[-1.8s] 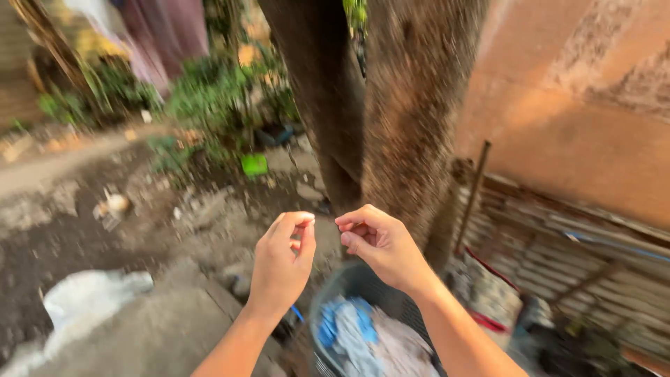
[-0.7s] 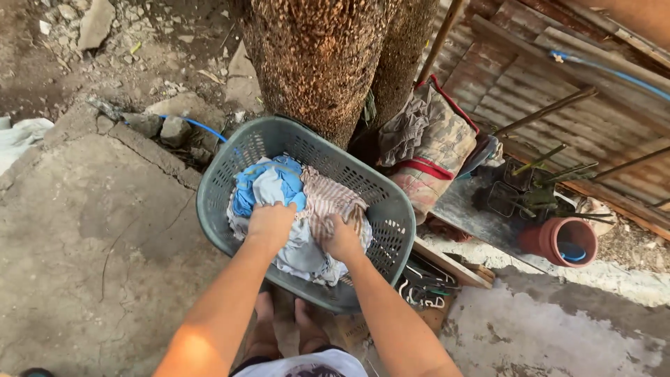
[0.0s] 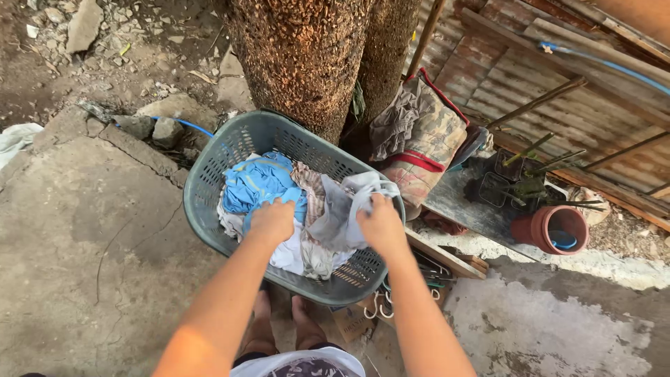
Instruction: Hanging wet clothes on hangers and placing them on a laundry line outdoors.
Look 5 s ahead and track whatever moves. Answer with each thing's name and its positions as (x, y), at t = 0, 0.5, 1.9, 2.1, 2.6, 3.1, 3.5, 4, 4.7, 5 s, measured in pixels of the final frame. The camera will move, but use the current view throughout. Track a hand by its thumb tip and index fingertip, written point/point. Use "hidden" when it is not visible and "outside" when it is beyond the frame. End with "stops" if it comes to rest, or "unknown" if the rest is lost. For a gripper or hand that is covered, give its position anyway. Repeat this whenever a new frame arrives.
light blue garment: (281, 204) (301, 216) (300, 200) (306, 202) (340, 228) (340, 244) (339, 254) (345, 224) (387, 235) (365, 251)
off-white garment: (345, 212) (327, 255) (337, 254) stops
left hand: (287, 221)/(290, 212) (289, 216)/(279, 207) (238, 217)/(254, 210) (266, 221)/(282, 188) (363, 257)/(378, 222) (360, 265)/(374, 231) (349, 280)/(362, 246) (295, 281)/(308, 275) (353, 332)/(362, 309) (348, 331)/(353, 310)
right hand: (360, 213)/(367, 197) (331, 244)/(337, 234) (351, 216)/(355, 193) (368, 237)/(356, 207) (414, 260)/(409, 254) (421, 294)/(409, 266) (418, 277)/(414, 264) (435, 224)/(435, 229) (495, 255)/(488, 253) (427, 278)/(423, 279)

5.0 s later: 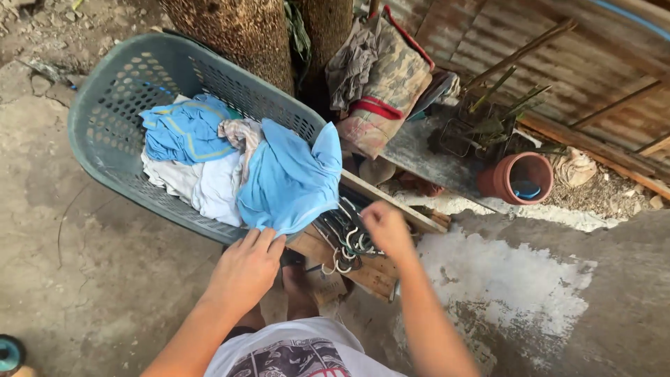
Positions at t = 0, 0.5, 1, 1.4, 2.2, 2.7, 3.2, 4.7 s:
light blue garment: (291, 180) (287, 194) (295, 193) (270, 162) hidden hidden hidden (280, 125)
white T-shirt: (218, 188) (218, 188) (225, 191) (219, 190) (180, 142) (115, 133) (88, 137) outside
left hand: (272, 259)/(278, 239) (295, 263)/(289, 256) (231, 223)/(226, 217) (233, 226)/(229, 220) (65, 65)/(44, 65) outside (69, 64)/(10, 20) outside
right hand: (368, 215)/(365, 217) (332, 198)/(335, 171) (284, 239)/(286, 235) (251, 151)/(246, 137) (254, 146)/(251, 136) (215, 76)/(213, 52) (103, 7)/(115, 18) outside

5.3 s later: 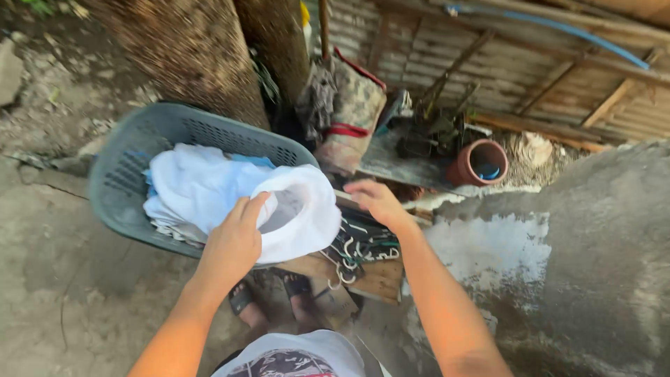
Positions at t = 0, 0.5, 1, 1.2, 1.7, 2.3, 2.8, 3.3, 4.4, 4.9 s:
white T-shirt: (251, 201) (275, 185) (272, 183) (262, 187) (259, 213) (177, 227) (89, 254) (19, 298) (57, 265) (102, 245)
black plastic hanger: hidden hidden (364, 236) (371, 221) (362, 96) (199, 165) (70, 157) (42, 210) (87, 215) (119, 203)
left hand: (250, 230)/(264, 198) (289, 230)/(295, 198) (289, 221)/(288, 197) (283, 216)/(279, 198) (253, 211)/(266, 198) (58, 184)/(83, 149) outside outside outside outside
right hand: (354, 197)/(346, 190) (369, 249)/(359, 229) (371, 241)/(364, 227) (373, 230)/(373, 218) (375, 158)/(366, 145) (238, 182)/(228, 180) (150, 180)/(139, 182) (124, 203)/(108, 197) (142, 209)/(135, 207) (214, 194)/(213, 187)

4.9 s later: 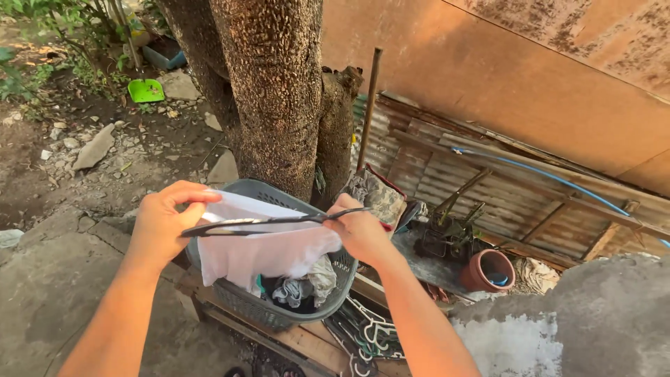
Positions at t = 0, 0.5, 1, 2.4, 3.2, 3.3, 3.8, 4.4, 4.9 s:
white T-shirt: (262, 246) (271, 242) (285, 244) (270, 220) (206, 169) (172, 164) (102, 231) (50, 259) outside
black plastic hanger: (277, 222) (296, 208) (311, 203) (279, 146) outside outside outside outside outside
left hand: (203, 205)/(216, 196) (211, 203)/(227, 195) (246, 195)/(255, 176) (204, 170)/(181, 176) outside outside outside outside outside
right hand: (328, 227)/(327, 223) (349, 222)/(356, 225) (337, 206)/(344, 201) (350, 170)/(347, 172) outside outside (151, 36)/(162, 32) outside outside

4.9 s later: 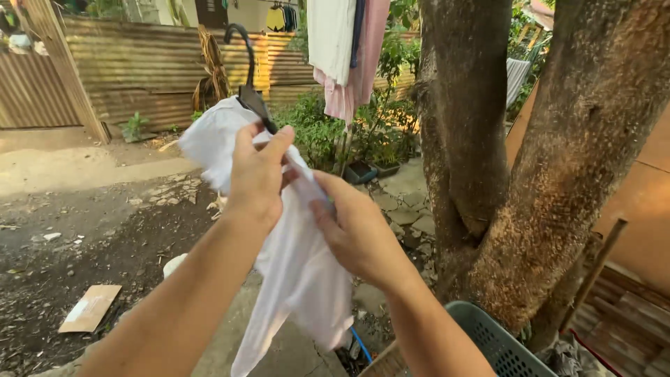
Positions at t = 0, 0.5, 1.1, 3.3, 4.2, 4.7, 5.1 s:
white T-shirt: (288, 241) (317, 159) (317, 38) (309, 86) hidden hidden hidden
black plastic hanger: (253, 103) outside outside hidden hidden hidden hidden
left hand: (285, 130)/(273, 123) (312, 85)/(305, 50) (332, 48)/(330, 1) unknown
right hand: (306, 207)/(303, 172) (404, 54)/(405, 42) outside (401, 209)/(399, 204) (490, 361)/(485, 357) outside outside

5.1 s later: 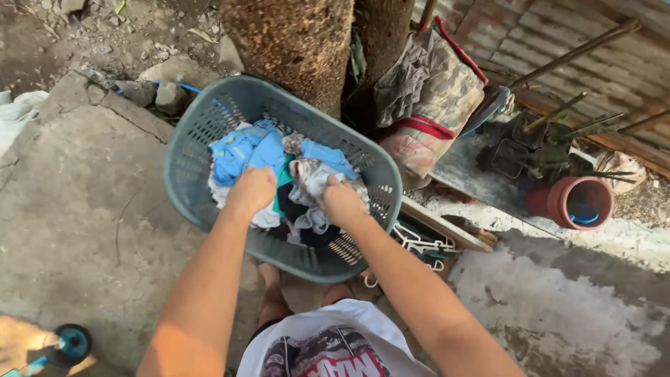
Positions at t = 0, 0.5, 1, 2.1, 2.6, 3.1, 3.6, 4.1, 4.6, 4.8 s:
off-white garment: (322, 191) (330, 191) (317, 168) (284, 235) (292, 228) (332, 228) (290, 243) (284, 245) (296, 223) (302, 224)
white plastic hanger: (419, 243) (419, 243) (419, 243) (419, 243) (419, 243) (419, 243) (419, 243) (419, 243) (432, 214) (464, 198)
left hand: (270, 183)/(272, 181) (263, 199)/(256, 197) (278, 167)/(281, 151) (231, 189)/(232, 182) (272, 183)/(284, 166) (324, 210)/(317, 215) (311, 217)/(299, 219) (281, 216)/(279, 213) (313, 167)/(305, 167) (312, 161)/(302, 160)
right hand: (330, 206)/(328, 199) (344, 156)/(346, 157) (322, 155)/(321, 140) (277, 190)/(279, 177) (293, 179)/(296, 175) (428, 128)/(432, 131) (424, 218)/(419, 215) (425, 236)/(416, 215) (426, 237)/(426, 224) (452, 234)/(449, 220)

